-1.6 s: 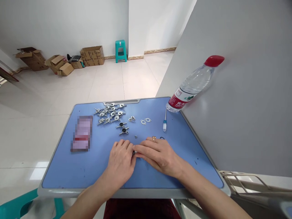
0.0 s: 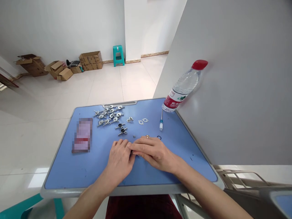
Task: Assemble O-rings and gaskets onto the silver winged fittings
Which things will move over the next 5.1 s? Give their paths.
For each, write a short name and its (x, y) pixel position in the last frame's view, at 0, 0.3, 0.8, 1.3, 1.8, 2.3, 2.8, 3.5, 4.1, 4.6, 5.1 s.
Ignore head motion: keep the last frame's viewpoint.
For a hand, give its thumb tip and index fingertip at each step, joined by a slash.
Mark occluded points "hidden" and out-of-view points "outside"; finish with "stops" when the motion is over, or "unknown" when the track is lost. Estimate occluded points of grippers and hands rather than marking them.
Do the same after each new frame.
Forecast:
small blue-handled screwdriver: hidden hidden (136, 147) (138, 149) (138, 148) (138, 146) (141, 141) (141, 145) (139, 146) (138, 147) (142, 149)
left hand: (131, 149)/(133, 153) (131, 150)/(133, 152) (132, 156)/(132, 152) (132, 153)/(135, 151) (132, 152)/(134, 151) (132, 150)/(134, 148) (133, 149)/(134, 148) (135, 153)/(135, 150) stops
right hand: (137, 150)/(129, 151) (134, 147)/(132, 148) (138, 143)/(134, 142) (138, 146)/(135, 146) (136, 143)/(137, 145) (136, 144)/(136, 145) (141, 134)/(139, 135) (142, 137)/(137, 139) (139, 143)/(130, 139) (141, 145)/(132, 145) (135, 148)/(135, 152)

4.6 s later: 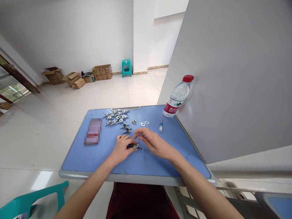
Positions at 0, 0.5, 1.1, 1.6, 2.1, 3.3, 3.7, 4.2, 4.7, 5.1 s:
right hand: (141, 137)/(134, 137) (136, 139)/(136, 143) (137, 135)/(138, 138) (134, 139)/(132, 141) (135, 141)/(124, 138) (140, 136)/(133, 134) (139, 135)/(132, 134) (140, 134)/(133, 133) (143, 138)/(134, 142) (142, 139)/(134, 143)

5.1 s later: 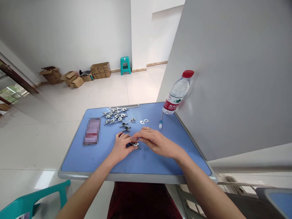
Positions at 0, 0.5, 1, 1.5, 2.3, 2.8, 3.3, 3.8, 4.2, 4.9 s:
small blue-handled screwdriver: (138, 139) (138, 139) (136, 139) (137, 137) (138, 137) (137, 137) (138, 133) (138, 133) (137, 135) (137, 137)
left hand: (137, 147)/(137, 144) (136, 146)/(137, 144) (135, 145)/(135, 144) (134, 145)/(136, 144) (134, 144)/(136, 144) (134, 144)/(136, 143) (134, 141)/(135, 141) (134, 144)/(134, 143) stops
right hand: (141, 138)/(133, 143) (137, 137)/(135, 141) (137, 137)/(129, 136) (137, 133)/(134, 135) (137, 133)/(130, 131) (137, 132)/(133, 133) (138, 128)/(135, 126) (138, 131)/(134, 129) (139, 132)/(131, 129) (137, 133)/(135, 135)

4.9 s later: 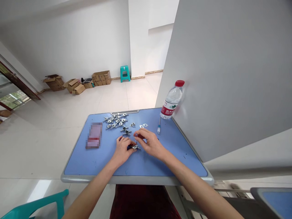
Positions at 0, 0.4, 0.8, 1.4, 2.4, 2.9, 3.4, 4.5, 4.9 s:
right hand: (137, 136)/(135, 138) (135, 139)/(133, 140) (135, 138)/(133, 139) (136, 135)/(134, 135) (138, 135)/(132, 137) (135, 135)/(132, 133) (136, 136)/(132, 135) (135, 136)/(130, 136) (134, 136)/(129, 135)

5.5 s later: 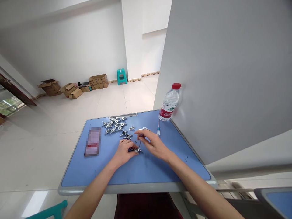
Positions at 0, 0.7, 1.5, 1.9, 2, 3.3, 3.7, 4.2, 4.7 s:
right hand: (140, 137)/(134, 135) (139, 140)/(133, 139) (136, 136)/(132, 131) (138, 137)/(130, 133) (139, 139)/(130, 137) (138, 138)/(132, 138) (139, 138)/(133, 137) (137, 142)/(137, 140) (138, 140)/(133, 139)

